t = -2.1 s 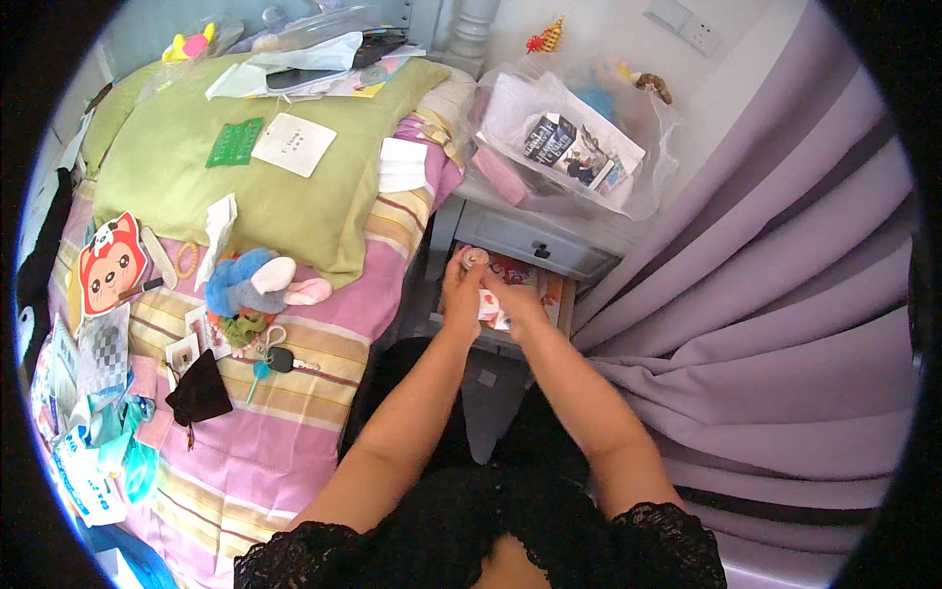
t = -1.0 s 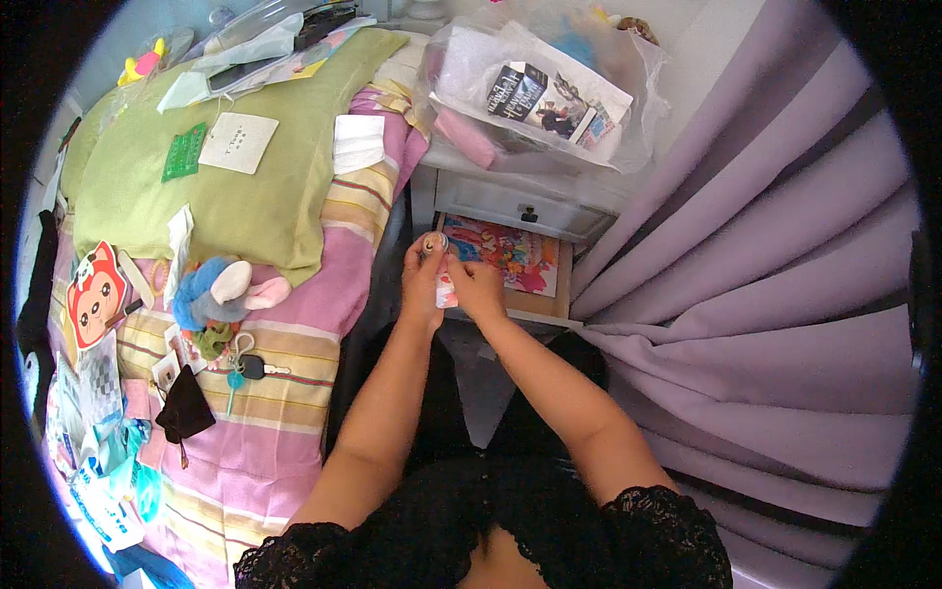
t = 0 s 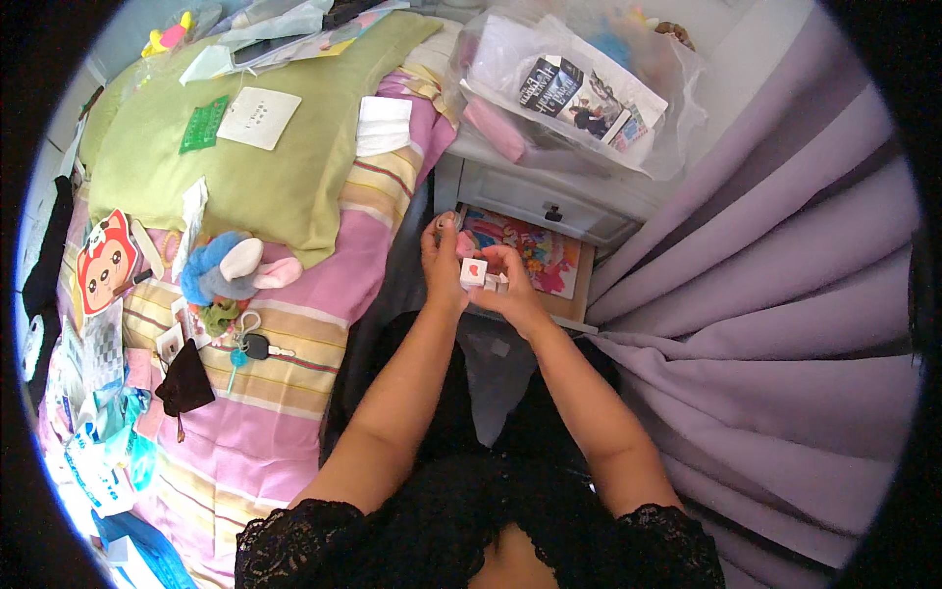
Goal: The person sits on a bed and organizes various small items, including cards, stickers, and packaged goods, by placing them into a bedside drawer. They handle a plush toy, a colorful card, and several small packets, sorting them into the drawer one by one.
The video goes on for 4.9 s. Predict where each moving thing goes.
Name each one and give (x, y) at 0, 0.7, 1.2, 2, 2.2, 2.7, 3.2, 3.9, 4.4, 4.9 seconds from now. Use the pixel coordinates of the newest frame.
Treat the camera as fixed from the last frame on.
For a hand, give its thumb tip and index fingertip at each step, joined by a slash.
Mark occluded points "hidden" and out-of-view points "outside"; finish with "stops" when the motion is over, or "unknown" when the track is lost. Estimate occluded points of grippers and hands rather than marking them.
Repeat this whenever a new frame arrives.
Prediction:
small round clear jar: (449, 222) (446, 235) (450, 211) (451, 211) (447, 218) (434, 193) (456, 162) (463, 181) (502, 197) (476, 223)
small pink box: (465, 244) (456, 260) (456, 255) (457, 251) (458, 257) (450, 233) (458, 183) (470, 213) (483, 219) (460, 197)
white box with red heart: (473, 272) (469, 289) (473, 299) (471, 293) (468, 299) (465, 272) (504, 221) (484, 187) stops
small white ridged case: (496, 283) (550, 226) (529, 318) (542, 220) (519, 229) hidden hidden hidden hidden hidden
upper nightstand drawer: (548, 209) (548, 209) (549, 292) (524, 304) stops
left hand: (446, 219)/(447, 216) (436, 233)/(445, 232) (434, 211)/(448, 204) (439, 209)/(449, 205) (441, 218)/(449, 212) (426, 192)/(435, 190) (466, 155)/(461, 159) (468, 180)/(466, 177) (495, 223)/(485, 202) (474, 212)/(455, 185)
right hand: (475, 284)/(483, 255) (540, 235)/(553, 208) (525, 326)/(532, 300) (532, 233)/(532, 207) (517, 245)/(514, 216) (496, 198)/(503, 175) (492, 241)/(486, 216) (486, 204)/(496, 185) (503, 210)/(505, 189) (487, 231)/(484, 207)

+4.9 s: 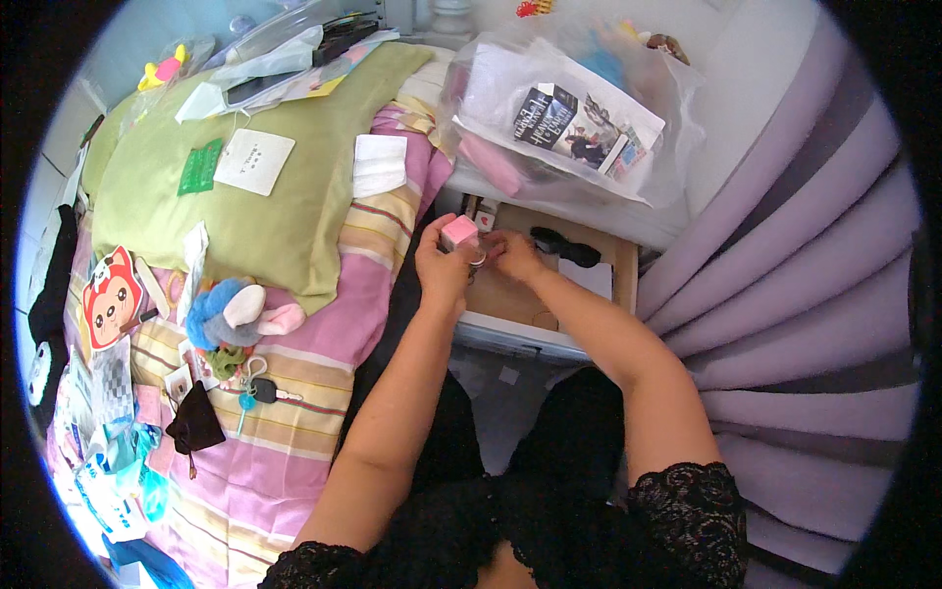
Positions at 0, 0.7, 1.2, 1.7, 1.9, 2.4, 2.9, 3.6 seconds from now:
small pink box: (461, 231) (493, 217) hidden hidden hidden hidden hidden (482, 236)
blue plush bunny-ear scrunchie: (227, 312) (227, 312) (227, 312) (191, 270) (202, 307) (171, 264) stops
orange and green scrunchie bunch: (225, 359) (225, 359) (225, 359) (225, 359) (218, 356) (175, 295) (180, 318) (180, 318)
key with blue charm and bead bracelet: (261, 389) (261, 389) (261, 389) (261, 389) (261, 389) (261, 389) (261, 389) (463, 220)
black drawstring pouch: (194, 421) (194, 421) (194, 421) (218, 390) (217, 392) (212, 412) (205, 429) (194, 459)
left hand: (475, 246)/(456, 219) (520, 310)/(522, 273) (220, 407)/(200, 396) (229, 404)/(199, 383) (236, 408)/(209, 389) (207, 408)/(175, 390) (207, 453)/(186, 425) (392, 421)/(377, 381)
right hand: (490, 262)/(486, 238) (487, 223)/(492, 211) (356, 320)/(346, 298) (225, 283)/(196, 266) (239, 329)/(205, 300) (207, 279)/(188, 265) (207, 328)/(206, 309) (459, 212)/(465, 203)

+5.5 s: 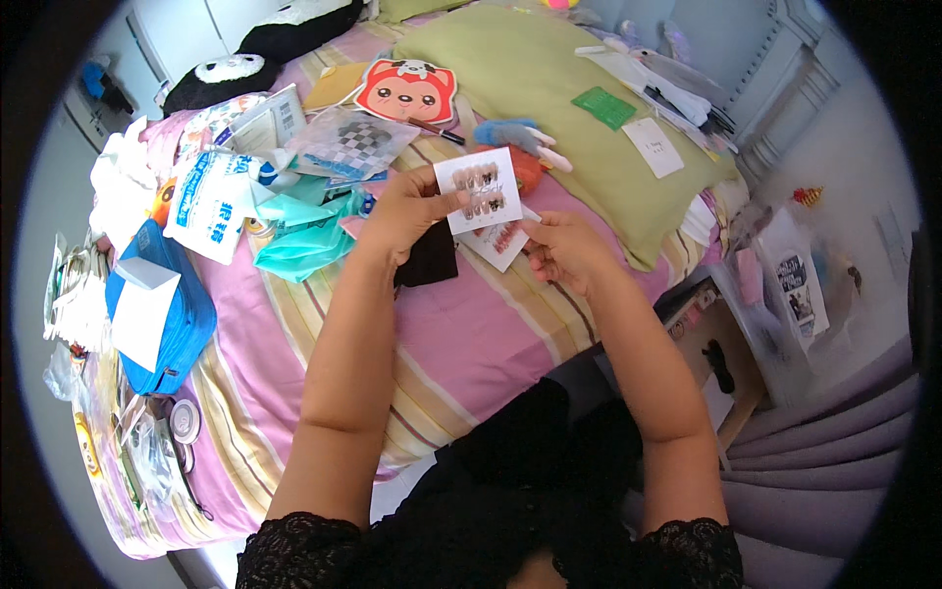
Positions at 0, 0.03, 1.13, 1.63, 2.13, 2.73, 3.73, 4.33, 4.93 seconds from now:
blue plush bunny-ear scrunchie: (509, 135) (509, 135) (509, 135) (509, 135) (509, 135) (509, 135) (509, 135) (503, 152) (583, 311)
orange and green scrunchie bunch: (525, 169) (525, 169) (525, 169) (525, 169) (525, 169) (525, 169) (497, 165) (454, 219) (597, 267)
card of brown press-on nails: (478, 190) (486, 192) (690, 365) hidden hidden (685, 351) stops
black drawstring pouch: (428, 258) (428, 258) (428, 258) (428, 258) (464, 277) (714, 339) (712, 319) stops
left hand: (469, 198)/(471, 179) (475, 203)/(479, 185) (638, 326)/(648, 288) (655, 328)/(660, 305) (440, 293)/(463, 259) (608, 330)/(609, 289) (457, 204)/(456, 201) (446, 197)/(461, 189) (589, 299)/(591, 276)
right hand: (522, 222)/(517, 230) (526, 220)/(519, 229) (695, 367)/(691, 372) (674, 361)/(686, 371) (626, 338)/(636, 321) (718, 333)/(714, 333) (514, 197)/(517, 173) (524, 163)/(518, 138) (615, 296)/(629, 251)

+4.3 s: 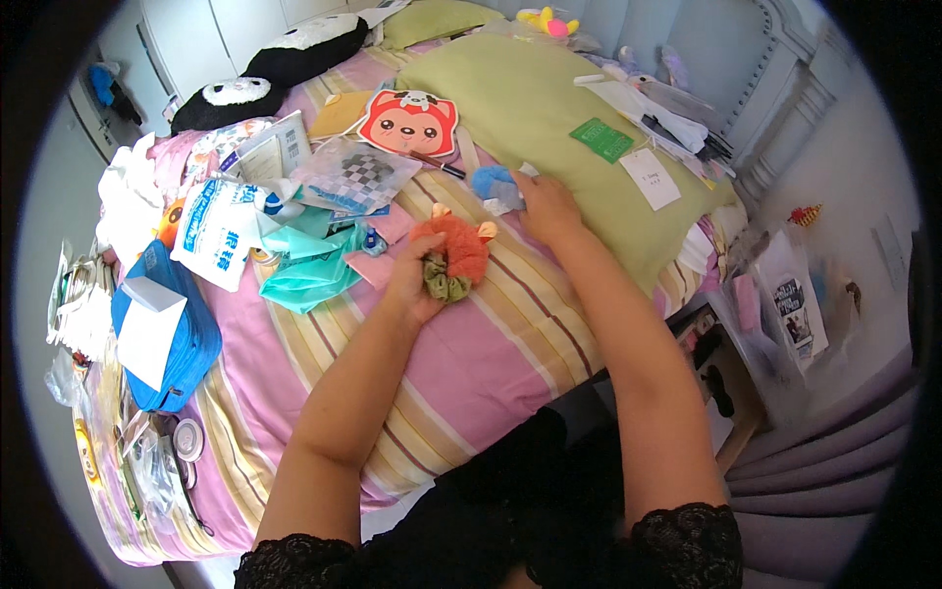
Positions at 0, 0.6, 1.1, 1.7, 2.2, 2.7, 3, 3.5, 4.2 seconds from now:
blue plush bunny-ear scrunchie: (497, 187) (589, 350) (709, 350) (675, 361) stops
orange and green scrunchie bunch: (449, 256) (569, 299) (699, 330) (685, 337) hidden hidden hidden hidden hidden
clear checkered plastic bag: (358, 174) (358, 174) (358, 174) (358, 174) (358, 174) (358, 174) (358, 174) (354, 175) (514, 175)
left hand: (442, 234)/(456, 225) (579, 334)/(583, 310) (647, 339)/(635, 317) (634, 331)/(630, 317) (637, 335)/(637, 322) (642, 327)/(641, 312) (431, 207)/(431, 179) (354, 235)/(334, 226) (420, 170)/(445, 175)
right hand: (518, 198)/(512, 173) (605, 330)/(618, 287) (699, 352)/(702, 335) (673, 370)/(687, 350) (651, 366)/(675, 332) (659, 367)/(673, 332) (679, 370)/(684, 347) (671, 372)/(675, 337) (642, 318)/(628, 293)

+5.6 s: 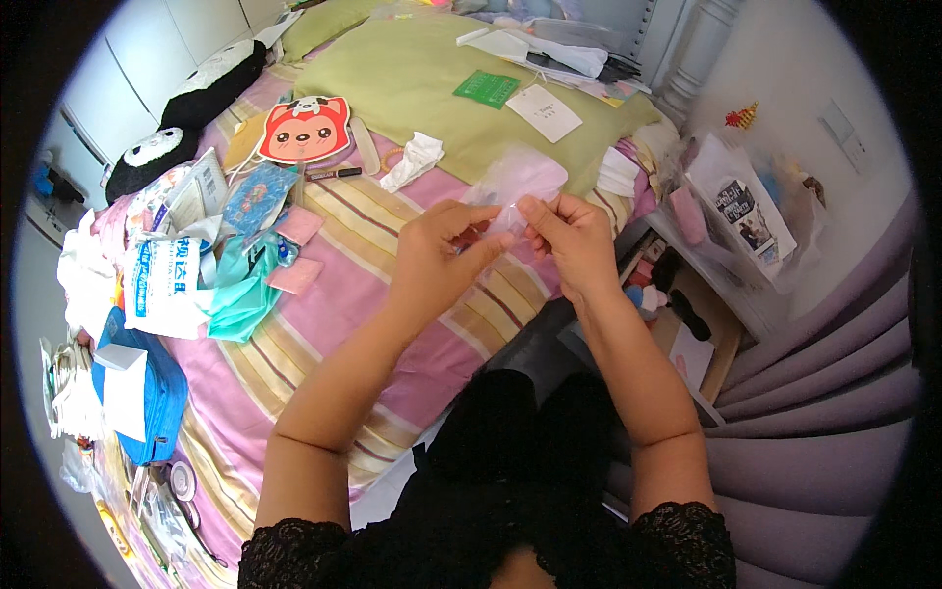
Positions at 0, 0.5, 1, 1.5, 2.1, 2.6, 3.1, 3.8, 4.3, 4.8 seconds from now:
blue plush bunny-ear scrunchie: (642, 297) (642, 297) (642, 297) (627, 302) (614, 281) (478, 266) (589, 257) (598, 254) (625, 250) (629, 222)
clear checkered plastic bag: (515, 199) (477, 207) (527, 222) (510, 220) (514, 224) (466, 266) (479, 237) (482, 262) (493, 253) (497, 261)
black fabric scrunchie: hidden (479, 221) (524, 227) (505, 226) (496, 234) (541, 213) (583, 194) (546, 211) (568, 220) (591, 166)
left hand: (508, 242)/(496, 208) (451, 164)/(439, 171) (533, 198)/(524, 191) (511, 197)/(509, 185) (492, 207)/(508, 191) (501, 215)/(516, 208) (511, 210)/(517, 185) (536, 228)/(521, 234) (537, 222)/(531, 233) (531, 249)/(534, 229)
right hand: (525, 200)/(529, 221) (529, 220)/(539, 230) (630, 244)/(628, 262) (633, 320)/(634, 282) (600, 282)/(606, 235) (484, 269)/(488, 248) (592, 227)/(560, 234) (597, 238)/(573, 244) (623, 232)/(614, 230) (633, 203)/(603, 201)

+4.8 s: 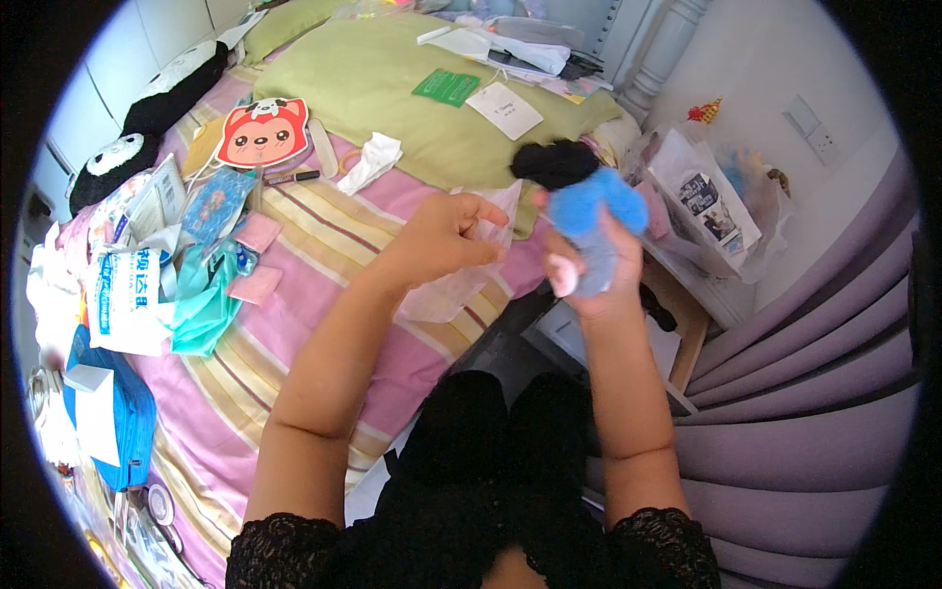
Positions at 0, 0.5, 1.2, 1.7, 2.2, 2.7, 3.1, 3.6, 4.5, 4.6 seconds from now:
blue plush bunny-ear scrunchie: (595, 218) (491, 267) (506, 211) (427, 200) (431, 208) (434, 215) hidden hidden hidden hidden
orange and green scrunchie bunch: (610, 294) (610, 294) (610, 294) (610, 294) (610, 294) (625, 258) (444, 209) (410, 260) (454, 239) (458, 237)
clear checkered plastic bag: (459, 262) (454, 238) (448, 222) (433, 215) (437, 239) (430, 238) (412, 246) (431, 228) (426, 223) (430, 220)
black fabric scrunchie: (555, 163) hidden hidden hidden hidden (442, 232) hidden hidden hidden hidden
left hand: (494, 248)/(496, 229) (485, 247)/(512, 207) (482, 226)/(493, 185) (470, 224)/(478, 196) (448, 222)/(450, 198) (439, 217)/(434, 194) (434, 198)/(436, 176) (436, 201)/(426, 190) (452, 236)/(447, 213) (441, 239)/(442, 208)
right hand: (598, 199)/(567, 198) (494, 267)/(489, 250) (479, 215)/(468, 207) (454, 225)/(448, 212) (602, 258)/(600, 259) (634, 273)/(633, 256) (461, 256)/(446, 236) (434, 263)/(422, 240) (425, 304)/(419, 272) (452, 290)/(443, 263)

